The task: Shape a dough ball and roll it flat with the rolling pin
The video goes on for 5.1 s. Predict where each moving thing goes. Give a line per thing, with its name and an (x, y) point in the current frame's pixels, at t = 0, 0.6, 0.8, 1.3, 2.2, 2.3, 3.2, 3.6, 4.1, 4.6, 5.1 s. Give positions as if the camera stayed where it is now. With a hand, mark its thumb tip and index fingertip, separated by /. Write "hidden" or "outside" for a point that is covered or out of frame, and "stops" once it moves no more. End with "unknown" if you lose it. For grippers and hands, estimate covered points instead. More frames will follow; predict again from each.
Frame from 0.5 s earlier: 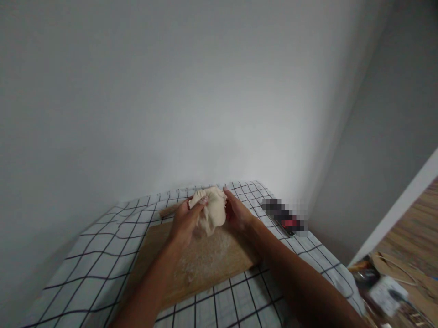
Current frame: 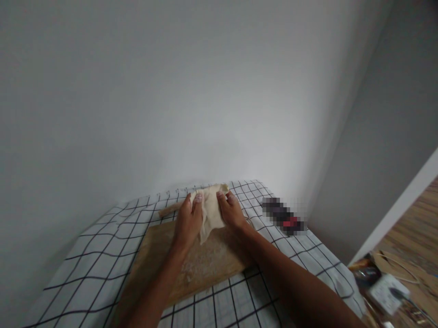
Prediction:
piece of pale dough: (210, 209) (220, 204) (215, 207) (219, 201) (219, 215) (218, 214) (227, 212) (224, 212) (211, 217) (219, 208) (185, 210)
left hand: (205, 196)/(206, 198) (217, 205)/(217, 206) (215, 204)/(215, 204) (224, 214)/(222, 203) (204, 198)/(203, 191) (203, 199)/(200, 189) (224, 212)/(226, 210) (229, 218)/(230, 213) (212, 211)/(212, 199) (224, 208)/(220, 192) (192, 195)/(194, 200)

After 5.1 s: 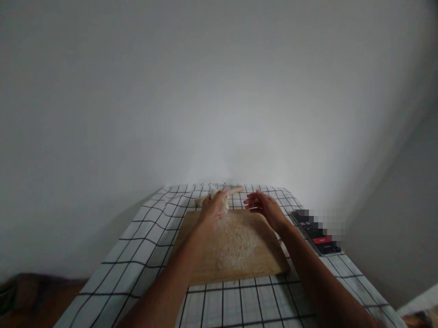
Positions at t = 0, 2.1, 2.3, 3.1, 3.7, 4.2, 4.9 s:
piece of pale dough: (220, 202) (245, 205) (240, 205) hidden hidden (259, 205) (242, 204)
left hand: (229, 190)/(228, 195) (239, 196)/(242, 199) unknown
right hand: (257, 191)/(248, 198) (243, 198)/(240, 206) (243, 196)/(233, 197) (239, 207)/(232, 191) (228, 214)/(225, 198) (255, 188)/(254, 200) (253, 196)/(244, 187)

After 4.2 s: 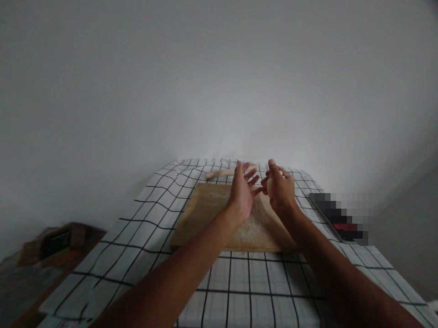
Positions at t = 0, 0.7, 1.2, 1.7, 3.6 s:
piece of pale dough: (274, 179) (254, 178) (253, 184) (253, 179) (250, 172)
left hand: (239, 162)/(251, 163) (264, 175)/(264, 174) (254, 161)/(256, 175) (250, 163)/(261, 175) (251, 175)/(262, 163)
right hand: (271, 160)/(268, 174) (269, 168)/(258, 160) (257, 169)/(244, 171) (261, 169)/(251, 168) unknown

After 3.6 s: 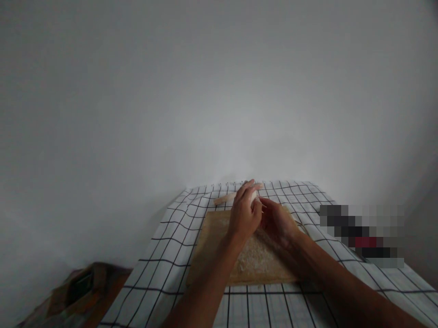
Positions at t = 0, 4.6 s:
piece of pale dough: (254, 198) (261, 221)
left hand: (256, 200)/(264, 187) (261, 198)/(267, 207)

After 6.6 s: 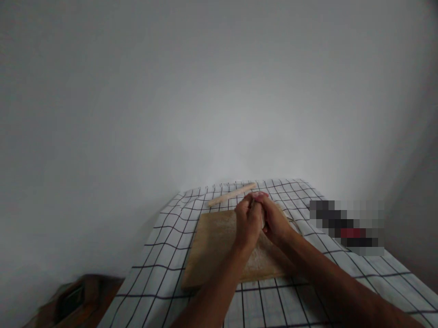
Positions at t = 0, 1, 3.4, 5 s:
piece of pale dough: (259, 214) (259, 214) (254, 209) (247, 210)
left hand: (262, 198)/(266, 196) (259, 195)/(261, 197) (249, 190)/(257, 192) (249, 193)/(253, 190)

